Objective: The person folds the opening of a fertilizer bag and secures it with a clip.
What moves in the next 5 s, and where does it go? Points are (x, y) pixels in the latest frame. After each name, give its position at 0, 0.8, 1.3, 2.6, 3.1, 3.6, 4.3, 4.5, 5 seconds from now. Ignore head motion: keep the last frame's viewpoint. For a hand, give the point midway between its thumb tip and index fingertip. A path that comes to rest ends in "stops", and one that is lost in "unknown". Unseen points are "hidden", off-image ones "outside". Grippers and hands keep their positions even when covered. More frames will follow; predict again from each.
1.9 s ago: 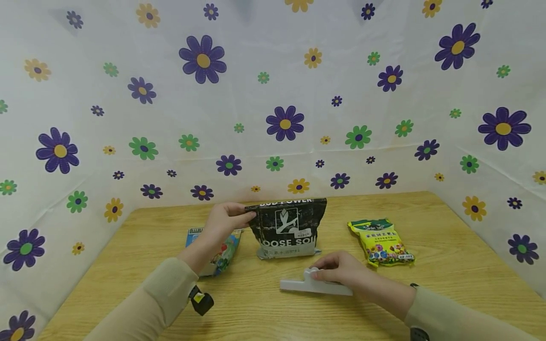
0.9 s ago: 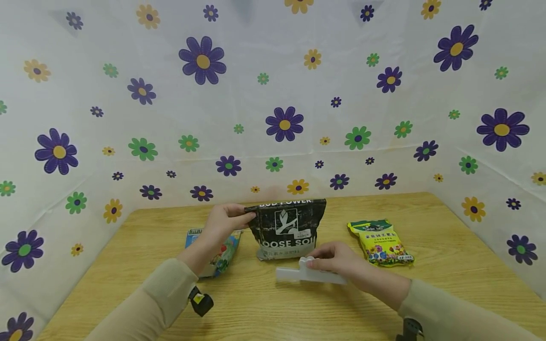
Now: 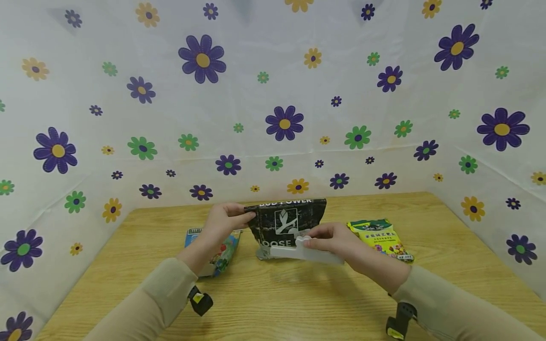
white bag clip: (305, 253) (304, 241) (304, 232) (307, 224) (306, 222) (305, 218) (304, 212) (302, 210) (301, 208)
right hand: (292, 236) (292, 226) (292, 218) (295, 210) (295, 208) (294, 204) (293, 201) stops

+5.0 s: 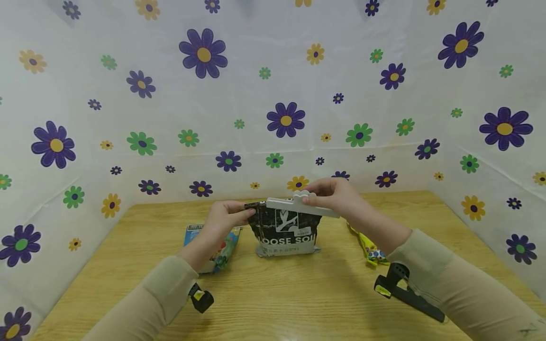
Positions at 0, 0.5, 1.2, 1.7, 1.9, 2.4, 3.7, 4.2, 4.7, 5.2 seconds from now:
white bag clip: (302, 206) (298, 202) (294, 200) (292, 199) (292, 197) (291, 196) (288, 197) (286, 198) stops
right hand: (292, 195) (290, 192) (287, 189) (285, 191) (284, 189) (284, 188) (280, 188) (276, 189) (273, 193) (274, 194)

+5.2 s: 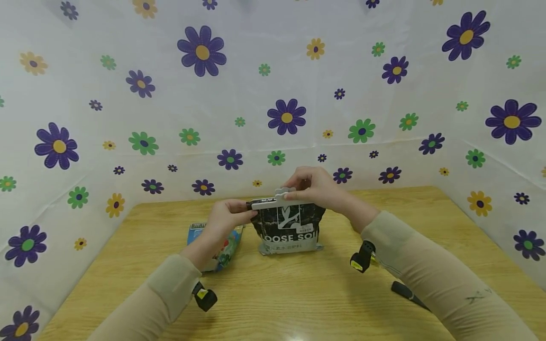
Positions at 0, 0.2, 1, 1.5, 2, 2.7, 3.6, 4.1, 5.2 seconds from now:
right hand: (275, 192) (275, 193) (276, 193) (276, 193) (276, 194) (277, 196) (291, 196) (297, 198) (303, 202)

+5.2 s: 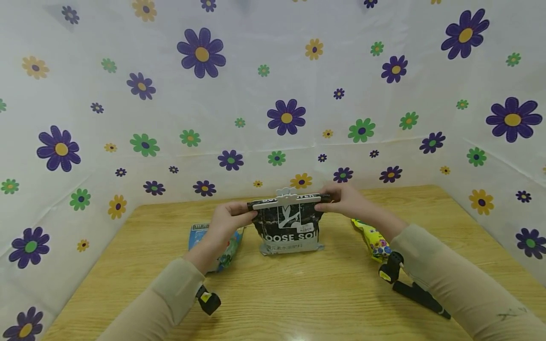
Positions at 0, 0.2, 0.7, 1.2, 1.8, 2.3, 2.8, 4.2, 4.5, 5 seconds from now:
black and silver Loose Soil fertilizer bag: (289, 224) (289, 224) (289, 224) (289, 225) (289, 225) (288, 224) (289, 225) (287, 235) stops

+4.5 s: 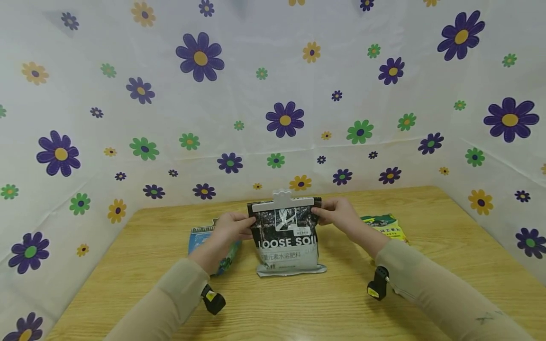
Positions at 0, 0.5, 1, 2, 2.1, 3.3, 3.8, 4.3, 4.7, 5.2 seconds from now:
white bag clip: (282, 202) (282, 202) (284, 204) (284, 211) stops
left hand: (249, 218) (248, 217) (248, 217) (252, 227) (252, 228) (253, 232) (252, 225) (250, 224) (248, 224) (245, 223)
right hand: (302, 210) (301, 214) (302, 213) (303, 222) (301, 223) (302, 224) stops

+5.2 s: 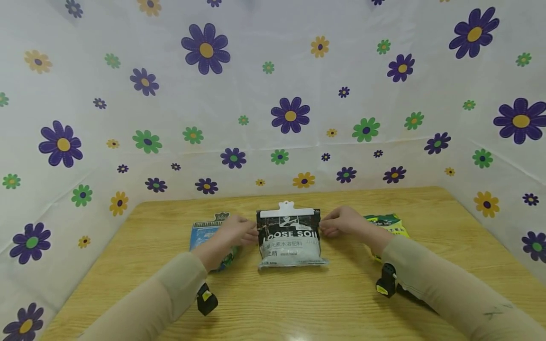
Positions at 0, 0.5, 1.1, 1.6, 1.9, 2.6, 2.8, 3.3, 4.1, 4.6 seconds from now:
left hand: (247, 219) (258, 217) (268, 211) (281, 212) (288, 213) (305, 219) (309, 221) (317, 224) (332, 230) (336, 230)
right hand: (309, 221) (315, 221) (327, 219) (334, 217) (340, 217) (352, 217) (354, 217) (362, 218) (374, 217) (381, 219)

